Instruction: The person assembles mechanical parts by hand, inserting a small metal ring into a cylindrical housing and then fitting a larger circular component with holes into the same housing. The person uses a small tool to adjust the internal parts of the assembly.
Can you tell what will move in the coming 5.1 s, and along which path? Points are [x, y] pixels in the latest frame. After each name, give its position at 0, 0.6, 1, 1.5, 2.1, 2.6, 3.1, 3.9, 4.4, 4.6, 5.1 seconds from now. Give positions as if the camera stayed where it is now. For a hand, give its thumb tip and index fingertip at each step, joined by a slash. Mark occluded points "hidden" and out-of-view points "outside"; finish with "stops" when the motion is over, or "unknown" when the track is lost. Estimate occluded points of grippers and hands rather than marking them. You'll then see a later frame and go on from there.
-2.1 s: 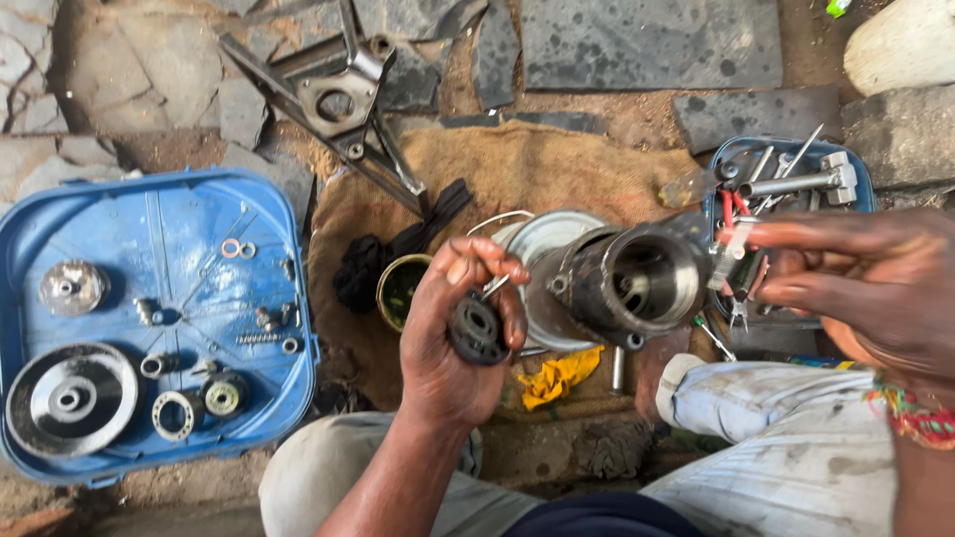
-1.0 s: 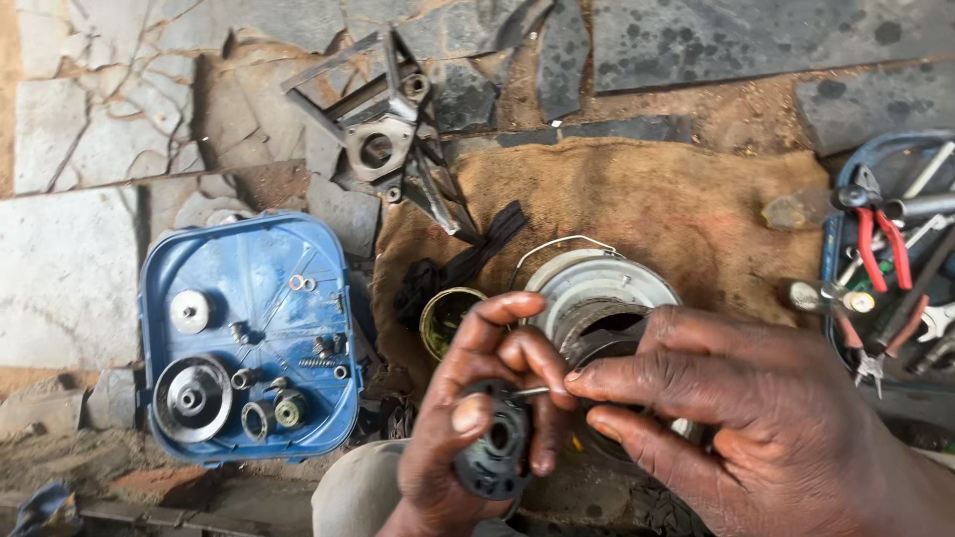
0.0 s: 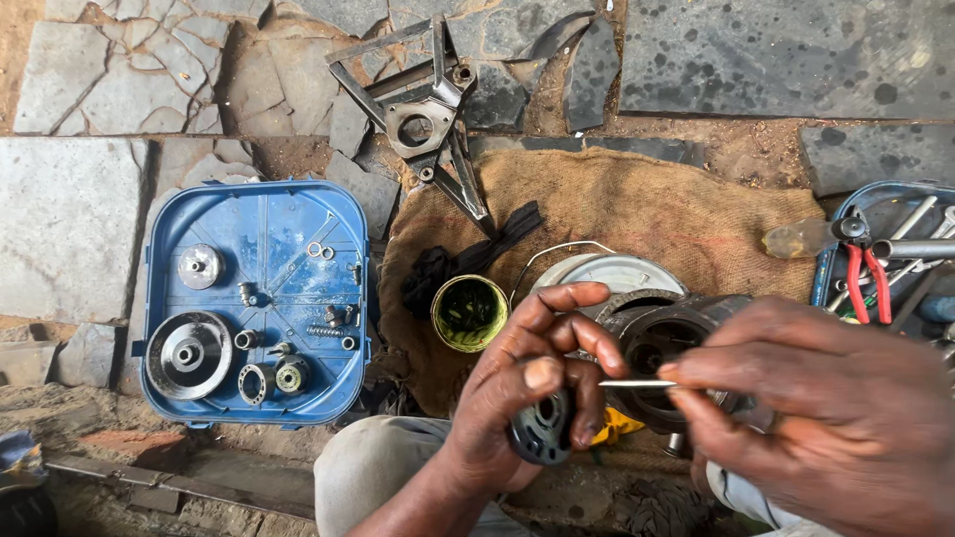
black round plate with holes: [542, 418] [520, 379] [518, 377] [523, 376] stops
left hand: [545, 366]/[595, 291] [503, 328]/[552, 282] [501, 324]/[549, 283] [511, 327]/[553, 284] [527, 331]/[563, 286] [531, 325]/[561, 286] stops
right hand: [685, 395]/[673, 358] [664, 435]/[672, 420] [679, 466]/[667, 439] [665, 458]/[662, 442] [670, 428]/[655, 411] [672, 479]/[649, 435] [670, 491]/[648, 434] [656, 483]/[631, 429] [739, 492]/[725, 378] [729, 500]/[692, 393] [703, 491]/[679, 401]

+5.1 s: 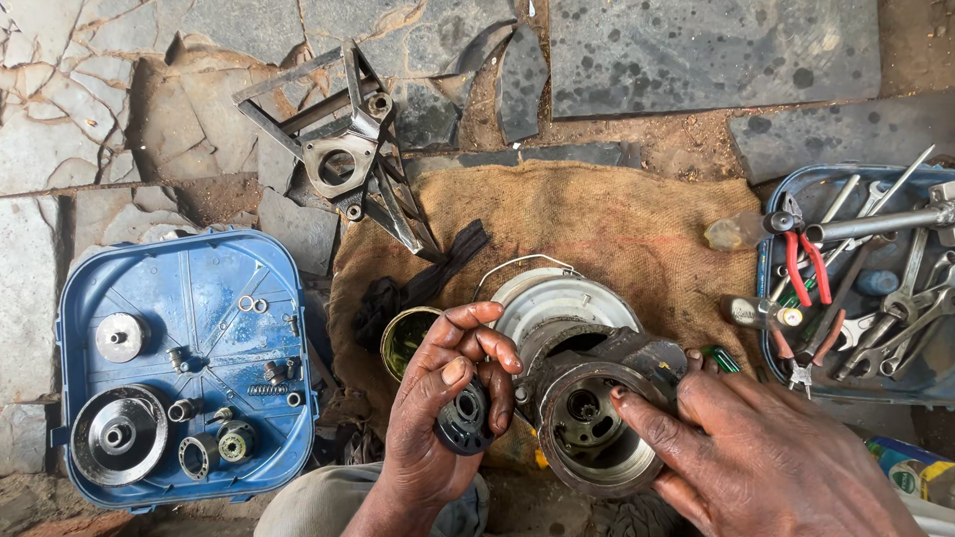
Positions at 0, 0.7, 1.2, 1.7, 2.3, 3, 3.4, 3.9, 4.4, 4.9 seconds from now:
black round plate with holes: [464, 412] [468, 407] [470, 410] [441, 381] [531, 363] [599, 376] [624, 432] [595, 402] [595, 391] [590, 385]
silver bolt: hidden hidden hidden [697, 417] [675, 363] [727, 364] [746, 405] [729, 390] [727, 387] [721, 381]
left hand: [455, 363]/[493, 311] [461, 360]/[497, 309] [465, 357]/[499, 307] [358, 322]/[453, 318] [454, 354]/[517, 318] [542, 397]/[590, 344] [575, 486]/[606, 384] [606, 474]/[565, 366] [609, 452]/[570, 372] [589, 452]/[576, 372]
right hand: [666, 496]/[635, 408] [659, 482]/[624, 400] [621, 507]/[579, 444] [624, 432]/[608, 376] [602, 367]/[591, 324] [661, 377]/[649, 346] [682, 409]/[655, 383] [664, 387]/[643, 337] [660, 383]/[644, 342] [657, 379]/[639, 343]

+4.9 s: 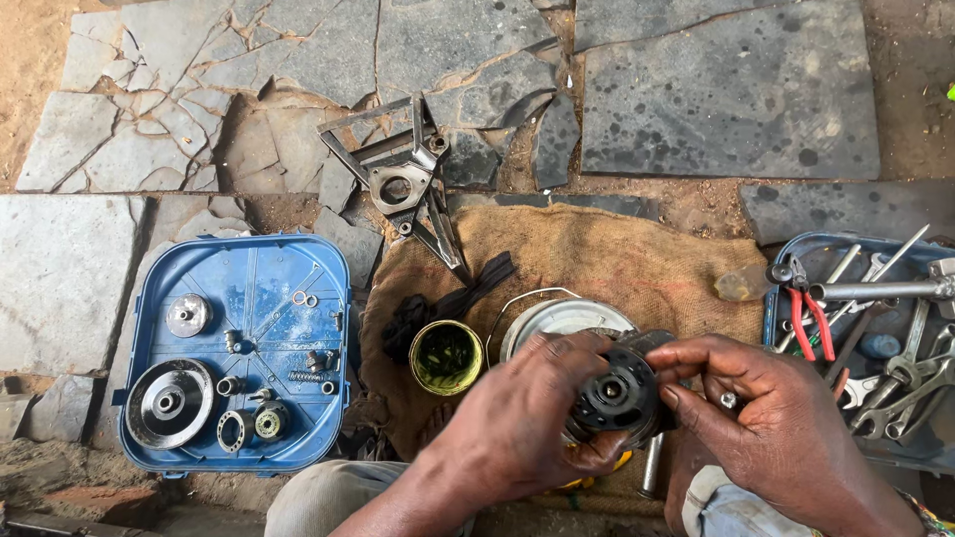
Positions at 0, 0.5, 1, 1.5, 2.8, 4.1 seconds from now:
black round plate with holes: [613, 391] [607, 401] [628, 419] [625, 412] [622, 413] [600, 386]
silver bolt: [728, 400] [806, 391] [778, 416] [774, 409] [761, 422] [774, 435]
left hand: [611, 446]/[606, 368] [608, 457]/[570, 349] [641, 468]/[609, 370] [634, 475]/[612, 378] [636, 473]/[612, 384] [617, 440]/[575, 350]
right hand: [671, 395]/[657, 363] [742, 373]/[735, 336] [717, 410]/[707, 378] [708, 395]/[702, 366] [698, 421]/[695, 383] [705, 422]/[696, 390]

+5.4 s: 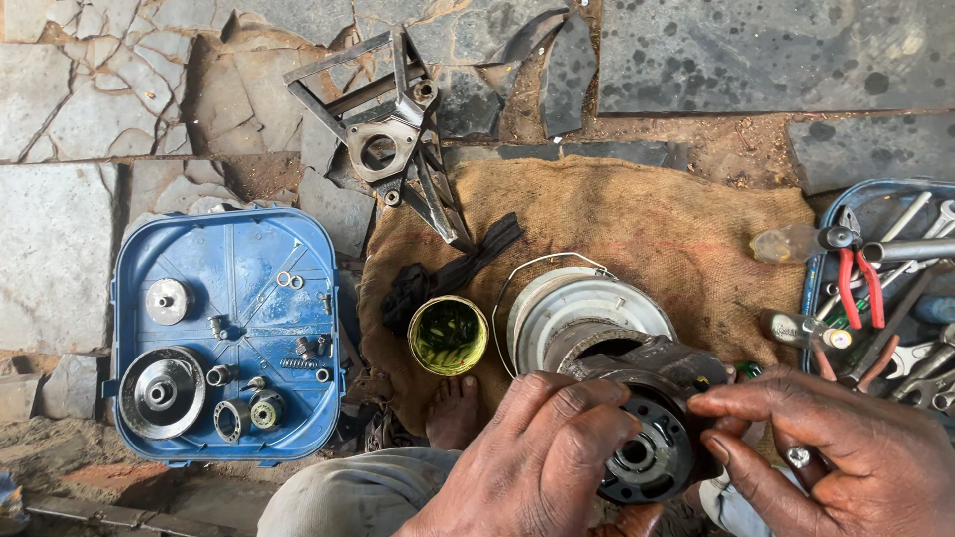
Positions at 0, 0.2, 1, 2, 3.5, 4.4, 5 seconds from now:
black round plate with holes: [639, 449] [635, 440] [643, 428] [589, 396] [570, 438] [440, 445] [475, 406]
silver bolt: [798, 456] [811, 452] [760, 430] outside hidden hidden hidden
left hand: [648, 497]/[624, 414] [649, 492]/[607, 411] [643, 497]/[633, 397] [586, 429]/[561, 361] [597, 471]/[536, 397] [486, 519]/[399, 413] [510, 449]/[414, 368]
right hand: [715, 440]/[707, 391] [727, 429]/[723, 389] [708, 443]/[694, 401] outside [909, 502]/[937, 485] [586, 416]/[598, 419] [598, 523]/[579, 525]

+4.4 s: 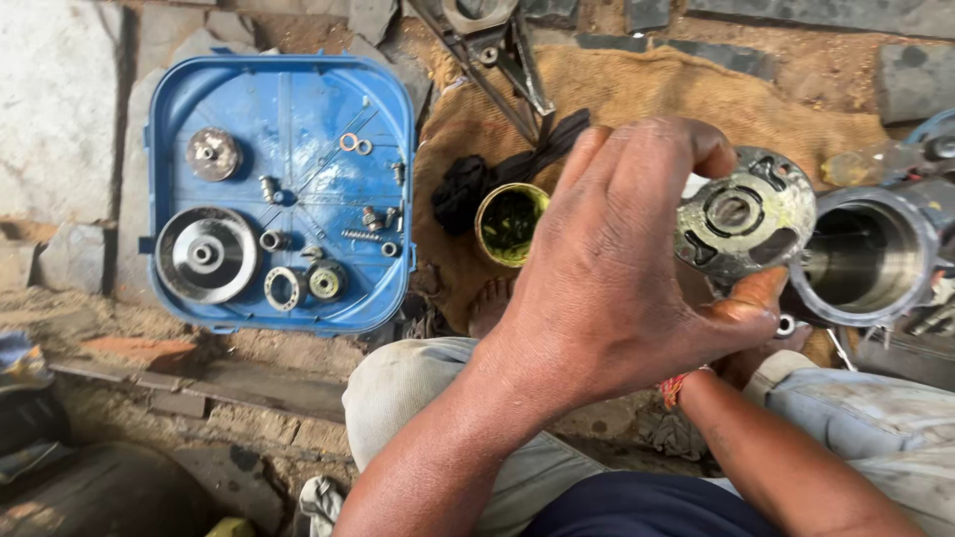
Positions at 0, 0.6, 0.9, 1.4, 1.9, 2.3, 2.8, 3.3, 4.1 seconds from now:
black round plate with holes: [740, 213] [804, 166] [852, 185] [912, 230] [937, 222] outside outside stops
black-handled pliers: hidden [683, 410] [778, 422] outside outside outside outside outside outside
left hand: [756, 311]/[716, 159] [814, 231]/[746, 105] [860, 245]/[784, 120] [916, 299]/[896, 157] [912, 305]/[953, 151] [906, 317]/[941, 158] [912, 320]/[941, 166] [930, 303]/[946, 158] [900, 317]/[943, 136]
right hand: [618, 333]/[625, 339] [753, 376]/[716, 383] [854, 326]/[791, 352] unknown

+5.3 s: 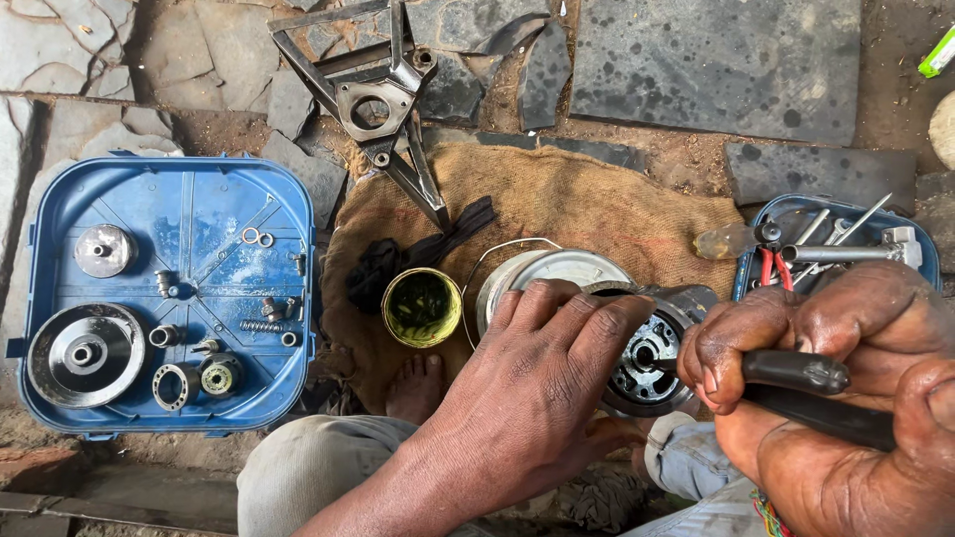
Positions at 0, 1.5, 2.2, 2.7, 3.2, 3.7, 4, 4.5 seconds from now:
black round plate with holes: [648, 358] [649, 344] [648, 345] [647, 345] [637, 355] [626, 363] stops
black-handled pliers: [783, 388] [730, 404] [704, 380] [754, 382] [833, 422] [776, 415] [722, 364] [901, 402]
left hand: [643, 444]/[642, 299] [629, 441]/[646, 306] [631, 435]/[645, 300] [631, 432]/[649, 287] [628, 445]/[644, 291] [620, 440]/[643, 288] [623, 442]/[642, 291] [618, 430]/[633, 301]
right hand: [941, 372]/[816, 375] [840, 410]/[736, 378] [800, 383]/[722, 356] [875, 401]/[785, 362] outside/[884, 425] [906, 421]/[809, 405] [811, 365]/[752, 362] [872, 423]/[894, 372]

